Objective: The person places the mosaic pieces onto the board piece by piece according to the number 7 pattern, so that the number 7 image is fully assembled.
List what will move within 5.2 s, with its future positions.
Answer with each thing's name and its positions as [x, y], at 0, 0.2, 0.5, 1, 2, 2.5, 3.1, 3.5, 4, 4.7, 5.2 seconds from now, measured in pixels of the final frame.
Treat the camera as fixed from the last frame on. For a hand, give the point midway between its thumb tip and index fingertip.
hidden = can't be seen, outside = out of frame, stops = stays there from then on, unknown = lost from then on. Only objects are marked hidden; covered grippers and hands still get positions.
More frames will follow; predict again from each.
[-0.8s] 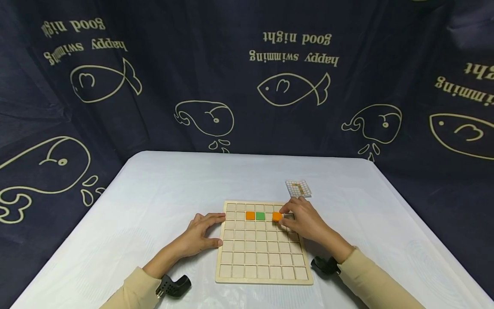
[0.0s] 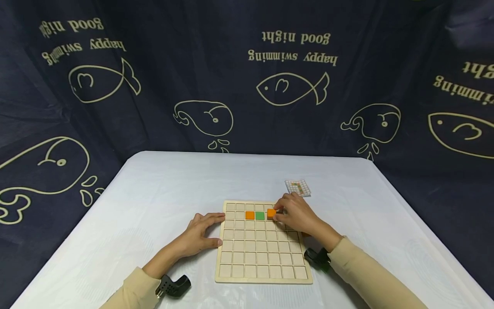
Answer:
right hand: [275, 215] [274, 216] [273, 217] [273, 218] [274, 216] [282, 211] [297, 214] [306, 223] [313, 234] [318, 250] [324, 262]

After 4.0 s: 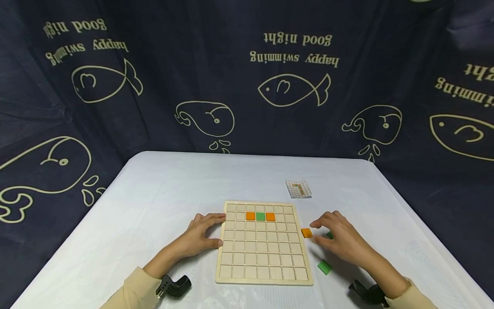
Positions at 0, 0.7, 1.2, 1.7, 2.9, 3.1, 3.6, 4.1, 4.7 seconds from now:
green square mosaic tile: [325, 267] [325, 267] [325, 267] [325, 267] [325, 267] [324, 267] [321, 259] [314, 250] [304, 242]
right hand: [314, 235] [319, 251] [325, 263] [327, 268] [328, 270] [328, 270] [325, 263] [318, 254] [308, 247]

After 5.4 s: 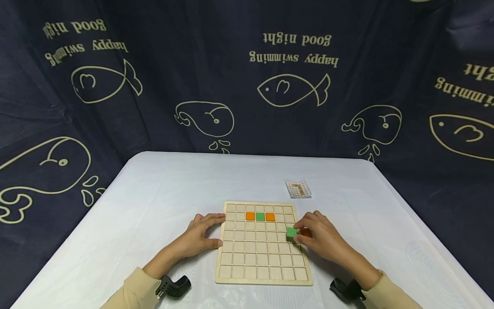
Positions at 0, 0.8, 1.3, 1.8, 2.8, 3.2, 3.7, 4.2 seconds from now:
green square mosaic tile: [291, 233] [279, 225] [274, 223] [272, 223] stops
right hand: [295, 235] [283, 227] [277, 225] [275, 225] [273, 229] [273, 230] [274, 228] [278, 225]

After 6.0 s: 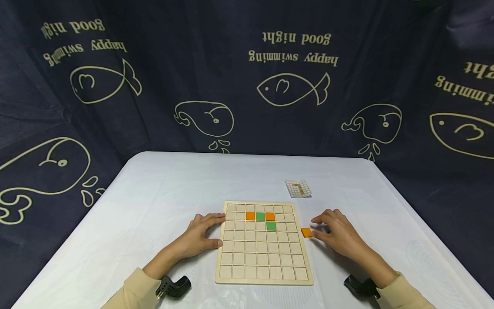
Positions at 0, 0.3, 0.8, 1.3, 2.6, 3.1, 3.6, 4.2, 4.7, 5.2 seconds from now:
orange square mosaic tile: [306, 232] [306, 232] [306, 232] [306, 232] [307, 233] [306, 229] [300, 229] [289, 231] [281, 231] [274, 232]
right hand: [314, 230] [314, 231] [311, 235] [311, 235] [312, 235] [312, 233] [304, 233] [293, 233] [285, 234] [278, 234]

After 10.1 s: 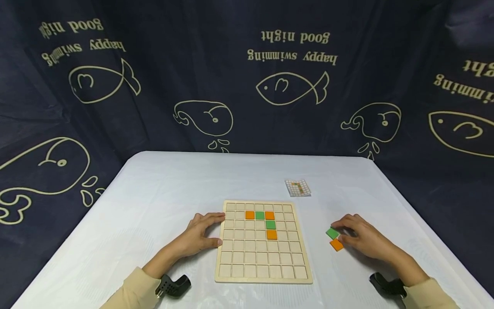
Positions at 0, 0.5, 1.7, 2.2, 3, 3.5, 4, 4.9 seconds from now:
green square mosaic tile: [332, 233] [332, 233] [331, 233] [324, 230] [303, 229] [294, 230] [286, 234] [275, 244]
right hand: [337, 234] [335, 234] [335, 234] [328, 233] [308, 232] [299, 233] [290, 236] [280, 245]

